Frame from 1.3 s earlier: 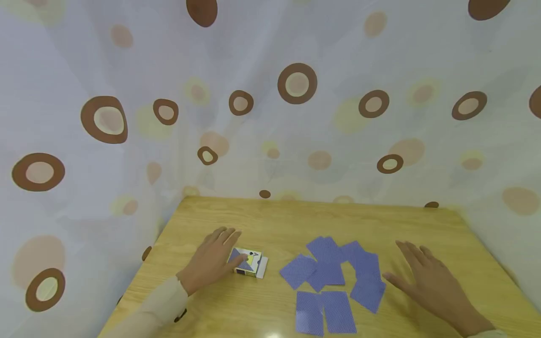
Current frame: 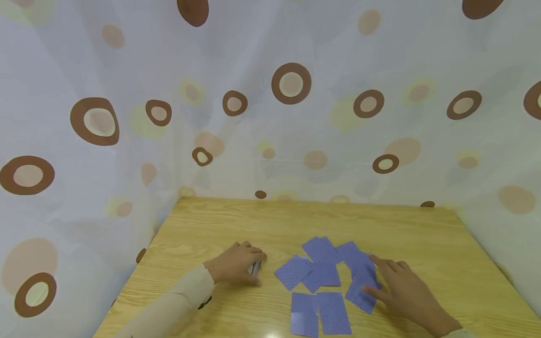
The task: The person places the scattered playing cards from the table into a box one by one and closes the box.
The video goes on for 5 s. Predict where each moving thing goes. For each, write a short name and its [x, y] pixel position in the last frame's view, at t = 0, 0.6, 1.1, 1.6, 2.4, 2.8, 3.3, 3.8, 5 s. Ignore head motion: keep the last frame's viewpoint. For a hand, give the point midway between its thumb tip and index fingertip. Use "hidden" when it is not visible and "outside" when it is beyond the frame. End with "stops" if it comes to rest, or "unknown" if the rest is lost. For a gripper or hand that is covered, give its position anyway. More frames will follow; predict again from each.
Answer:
blue-backed playing card: [362, 296] [362, 296] [362, 296] [362, 296] [362, 296] [358, 293] [357, 292] [356, 289] [360, 284]
left hand: [271, 267] [263, 264] stops
right hand: [368, 269] [366, 268] [365, 267] [357, 259] [358, 258] [356, 265] [359, 279] [358, 279] [362, 279]

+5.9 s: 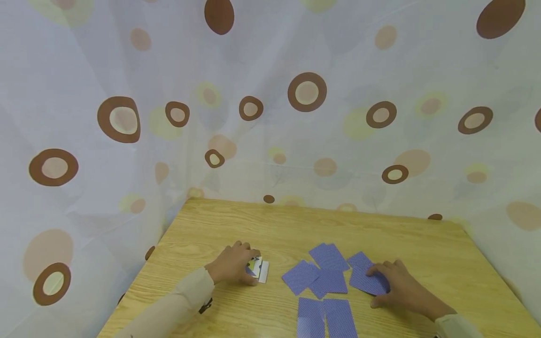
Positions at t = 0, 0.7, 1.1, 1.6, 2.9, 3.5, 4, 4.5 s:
playing card box: [252, 268] [254, 266] [257, 265] [260, 267] [263, 269] stops
blue-backed playing card: [369, 282] [370, 278] [368, 273] [361, 269] [339, 268] [329, 267] [324, 266] [314, 266]
left hand: [266, 265] [267, 264] [271, 262] [275, 264] [277, 266] stops
right hand: [369, 285] [374, 275] [373, 273] [368, 269] [346, 267] [337, 264] [332, 263] [323, 263]

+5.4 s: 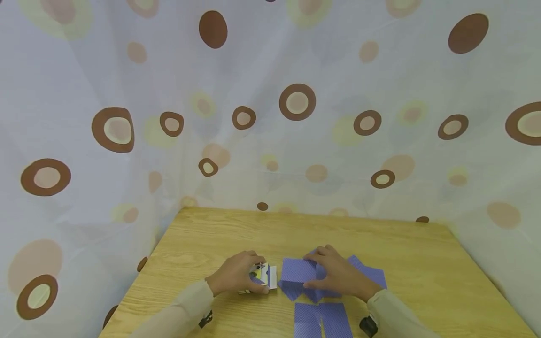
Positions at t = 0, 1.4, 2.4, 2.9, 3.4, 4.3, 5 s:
blue-backed playing card: [298, 271] [289, 273] [282, 276] [279, 276] [276, 278] [274, 278] hidden
right hand: [308, 268] [297, 270] [290, 272] [284, 272] [279, 272] stops

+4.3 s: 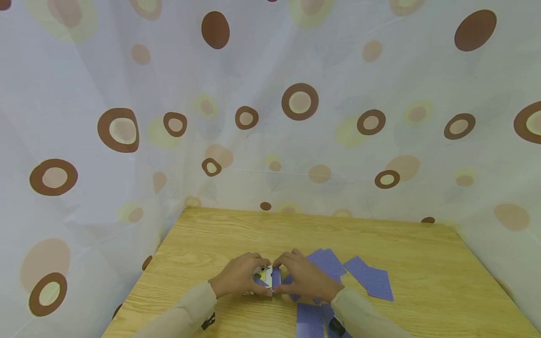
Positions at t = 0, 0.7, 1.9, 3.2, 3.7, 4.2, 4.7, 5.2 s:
right hand: [279, 274] [281, 276] [335, 267] [377, 280] [383, 283] [380, 276] [381, 277] [380, 281]

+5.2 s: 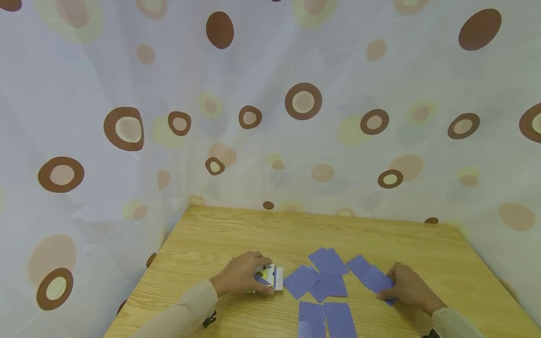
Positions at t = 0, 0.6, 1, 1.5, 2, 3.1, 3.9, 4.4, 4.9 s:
blue-backed playing card: [379, 284] [379, 283] [379, 283] [375, 280] [374, 277] [376, 276] [371, 272] [365, 270] [361, 270]
right hand: [383, 281] [380, 284] [381, 284] [384, 269] [383, 268] [383, 275] [380, 272] [375, 272] [368, 270]

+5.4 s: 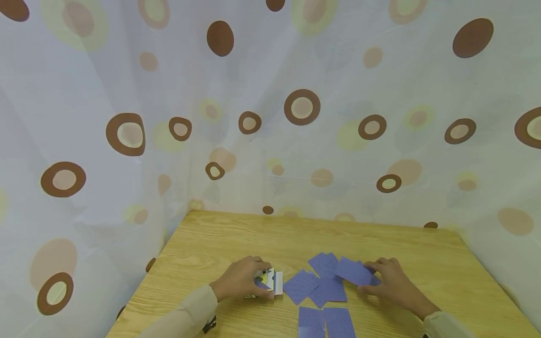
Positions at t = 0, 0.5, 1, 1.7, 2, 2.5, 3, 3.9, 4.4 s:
blue-backed playing card: [354, 272] [346, 269] [340, 271] [334, 270] [330, 270] [325, 271] [317, 271] [300, 276] [294, 278]
right hand: [363, 273] [355, 271] [350, 272] [343, 270] [340, 270] [335, 270] [327, 269] [312, 274] [305, 276]

